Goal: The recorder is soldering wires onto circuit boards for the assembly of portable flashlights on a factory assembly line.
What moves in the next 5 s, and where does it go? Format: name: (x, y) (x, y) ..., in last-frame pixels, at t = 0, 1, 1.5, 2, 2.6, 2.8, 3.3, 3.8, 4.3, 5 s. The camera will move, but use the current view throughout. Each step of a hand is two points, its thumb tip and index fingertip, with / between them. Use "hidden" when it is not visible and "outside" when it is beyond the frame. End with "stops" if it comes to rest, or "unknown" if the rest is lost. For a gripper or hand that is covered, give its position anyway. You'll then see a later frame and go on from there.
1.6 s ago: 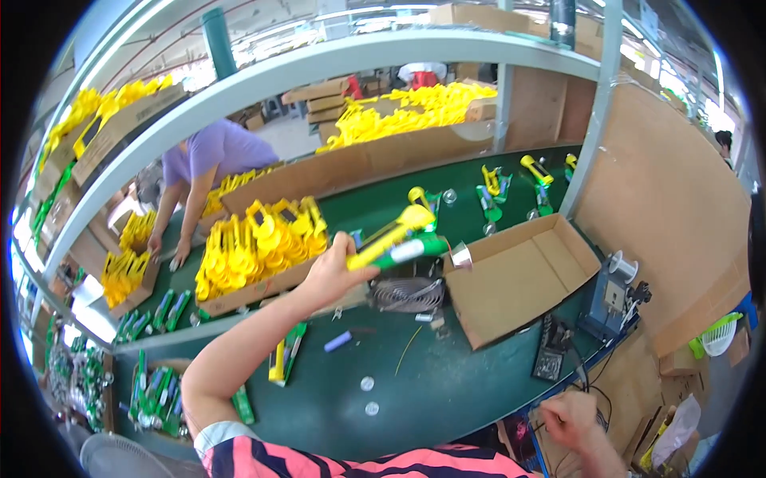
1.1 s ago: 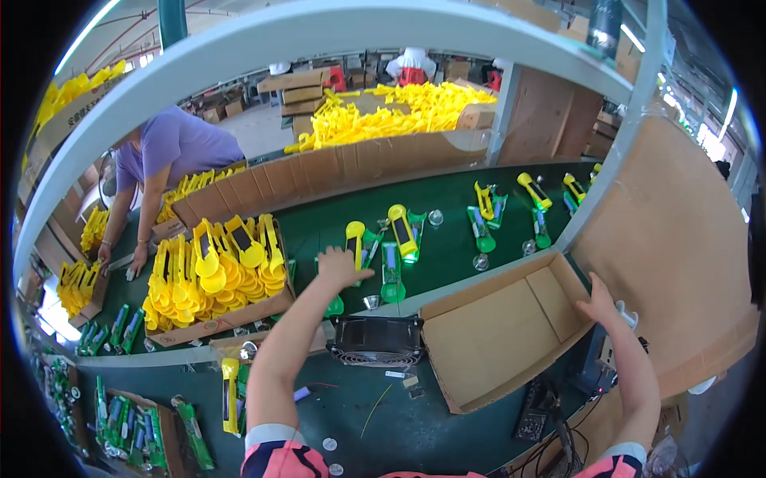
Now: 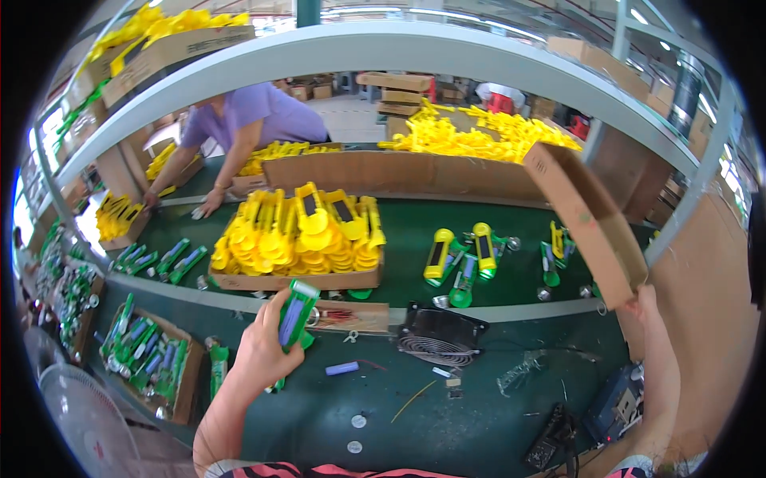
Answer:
empty cardboard tray: (586, 221) (509, 142) stops
cardboard tray of yellow shells: (299, 239) (307, 250) (320, 227) (494, 211) (573, 309) (567, 324) (563, 344) stops
green flashlight body with battery: (294, 315) (239, 403) stops
left hand: (294, 342)/(286, 292) (221, 260)/(235, 264) (220, 235)/(234, 233) (383, 219)/(374, 207) (504, 320)/(499, 300) (500, 321)/(497, 334) (501, 333)/(473, 351) (263, 324)/(255, 330) (299, 381)/(274, 364) (268, 383)/(257, 372)
right hand: (633, 283)/(628, 283) (390, 276)/(387, 268) (410, 258)/(405, 243) (598, 251)/(593, 233) (646, 311)/(641, 313) (640, 323)/(635, 325) (628, 336)/(626, 335) (663, 344)/(662, 324) (544, 447)/(555, 434) (562, 440)/(585, 433)

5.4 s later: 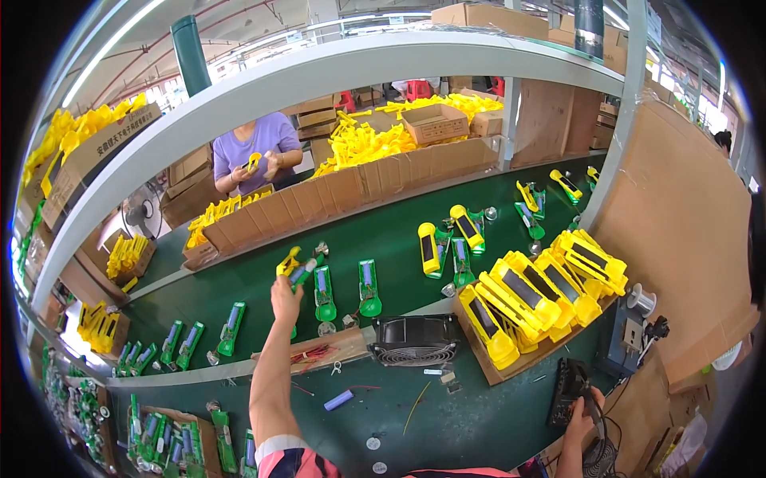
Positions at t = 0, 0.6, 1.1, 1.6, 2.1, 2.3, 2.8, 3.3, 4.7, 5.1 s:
yellow and green flashlight assembly: (294, 269) (319, 284) stops
green flashlight body with battery: (324, 293) (325, 290) outside outside outside stops
yellow shell with solar panel: hidden hidden (606, 267) (593, 266) (419, 466) (420, 468) (418, 461) (416, 461) (424, 462) (414, 460)
soldering iron: (590, 404) (585, 401) (600, 347) (592, 320) (465, 449) (466, 461) (470, 447) (468, 448) (477, 453) (462, 449)
thin solder wire: hidden hidden hidden hidden hidden (338, 453) (338, 452) (338, 454) (337, 460) (348, 466)
left hand: (299, 291)/(287, 285) (318, 303)/(329, 280) outside/(445, 453) (431, 472)/(439, 467) (386, 459)/(385, 458) (388, 458)/(388, 457) (391, 458)/(392, 457) (391, 458)/(393, 459) outside/(424, 474) (427, 471)/(431, 466)
right hand: (579, 399)/(590, 388) (575, 393)/(579, 390) (591, 334)/(598, 321) (583, 291)/(584, 275) (459, 452)/(453, 444) (456, 464)/(456, 457) (451, 453)/(449, 450) (445, 455)/(444, 451) (462, 468)/(464, 447) (455, 462)/(458, 441)

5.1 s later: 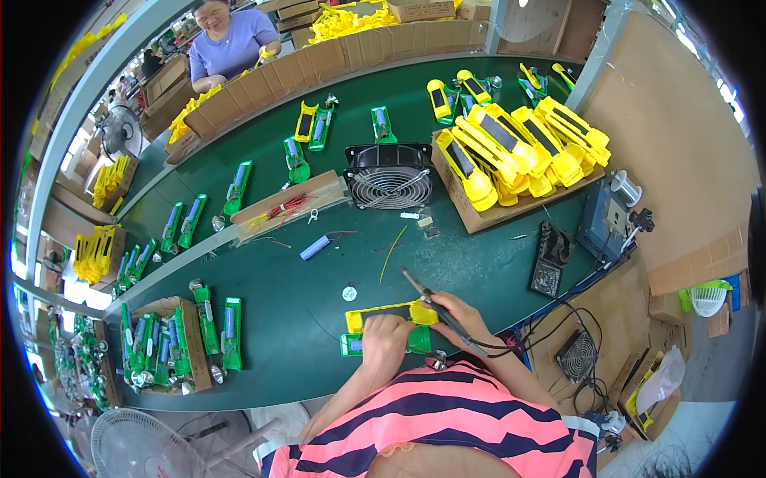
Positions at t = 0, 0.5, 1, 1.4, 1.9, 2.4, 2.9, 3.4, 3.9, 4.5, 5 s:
soldering iron: (440, 311) (475, 305) (467, 302) (476, 305) (424, 326) (435, 314) (481, 330) (476, 327) (483, 326) stops
left hand: (405, 332)/(409, 326) (393, 320)/(395, 318) (393, 320)/(395, 318) (392, 320)/(395, 317) (394, 317)/(396, 315) (400, 338)/(398, 333) (396, 341)/(393, 339) (395, 341)/(392, 339) (393, 339)/(391, 337) (397, 337)/(389, 334) (360, 340)/(364, 328)
right hand: (433, 324)/(435, 297) (456, 313)/(456, 305) (447, 310)/(448, 303) (457, 313)/(456, 304) (411, 358)/(416, 312) (423, 338)/(426, 298) (463, 332)/(461, 321) (455, 332)/(455, 323) (466, 328)/(465, 317) (463, 336)/(461, 328) (461, 335)/(459, 325)

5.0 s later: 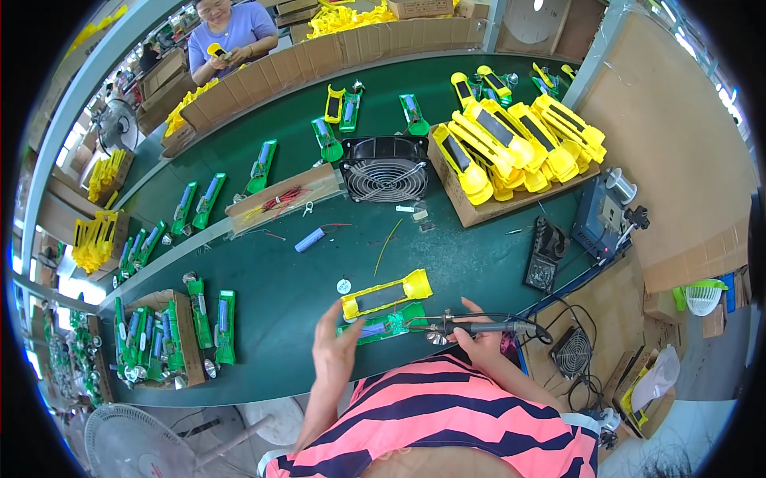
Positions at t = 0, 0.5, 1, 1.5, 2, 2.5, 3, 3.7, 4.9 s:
green flashlight body with battery: (383, 326) (385, 326) (385, 326) (385, 326) (390, 323) (402, 325) (257, 139) hidden (276, 138)
yellow shell with solar panel: (385, 295) (385, 295) (385, 295) (385, 295) (389, 292) (383, 317) (243, 134) hidden (265, 134)
green flashlight body with battery: (261, 166) (261, 166) (261, 166) (261, 166) (261, 166) (261, 166) (261, 166) (270, 139) (379, 349)
soldering iron: (476, 326) (478, 316) (473, 315) (478, 314) (498, 320) (521, 296) (518, 292) (542, 240) (463, 322)
left hand: (355, 333)/(359, 321) (388, 343)/(394, 333) (388, 348)/(395, 336) (389, 347)/(394, 337) (361, 311)/(361, 294) (373, 350)/(359, 337) (249, 163)/(231, 158) (272, 156)/(275, 131) (364, 320)/(366, 317)
right hand: (456, 329)/(454, 319) (460, 322)/(458, 312) (455, 321)/(454, 314) (460, 319)/(458, 308) (478, 318)/(481, 300) (509, 297)/(517, 281) (507, 291)/(515, 279) (525, 228)/(530, 212) (449, 321)/(451, 306)

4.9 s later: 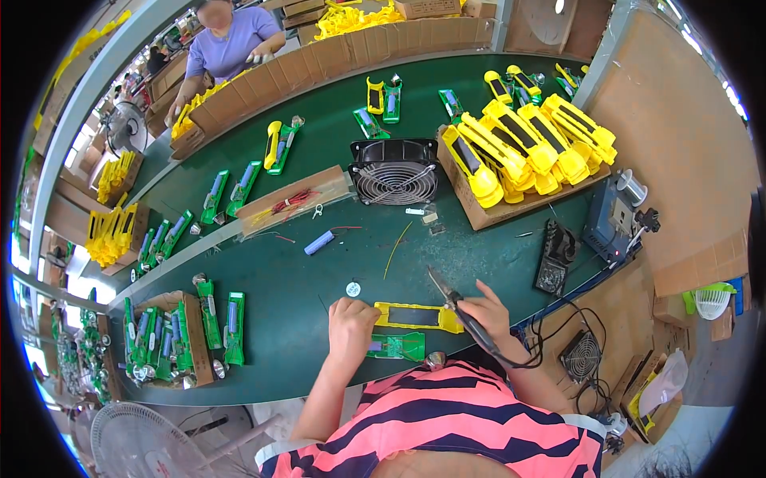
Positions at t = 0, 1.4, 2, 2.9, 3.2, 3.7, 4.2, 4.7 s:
yellow shell with solar panel: (416, 317) (414, 316) (412, 315) (395, 314) stops
soldering iron: (469, 320) (479, 312) (462, 317) (447, 315) (488, 313) (479, 299) (485, 301) (439, 329)
left hand: (373, 317)/(376, 314) (372, 317)/(372, 317) (374, 314)/(371, 314) (407, 325)/(409, 320) (405, 321)/(407, 319) stops
right hand: (455, 319)/(457, 304) (455, 313)/(457, 304) (449, 332)/(456, 305) (437, 327)/(441, 297) (466, 313)/(467, 303) (464, 305)/(464, 301) (469, 306)/(468, 301) (426, 359)/(437, 312)

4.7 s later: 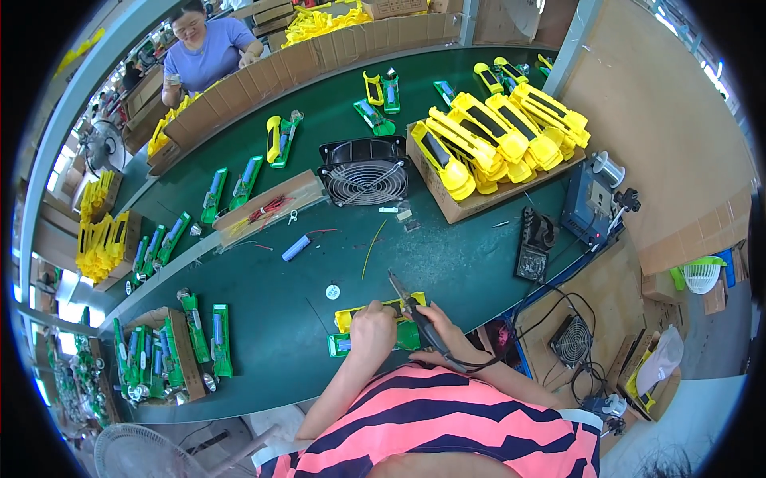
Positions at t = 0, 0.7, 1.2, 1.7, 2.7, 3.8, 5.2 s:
green flashlight body with battery: (375, 341) (382, 331) stops
soldering iron: (424, 325) (433, 313) (473, 328) (466, 323) (481, 324) (472, 320) (494, 315)
left hand: (388, 318)/(390, 316) (393, 335)/(391, 327) (385, 335)/(383, 332) (385, 335)/(383, 332) (386, 333)/(380, 324) (385, 347)/(391, 336) (356, 320)/(355, 309)
right hand: (414, 356)/(420, 308) (420, 336)/(422, 296) (452, 330)/(452, 321) (446, 327)/(447, 317) (459, 324)/(459, 316) (451, 324)/(450, 320) (474, 315)/(475, 305)

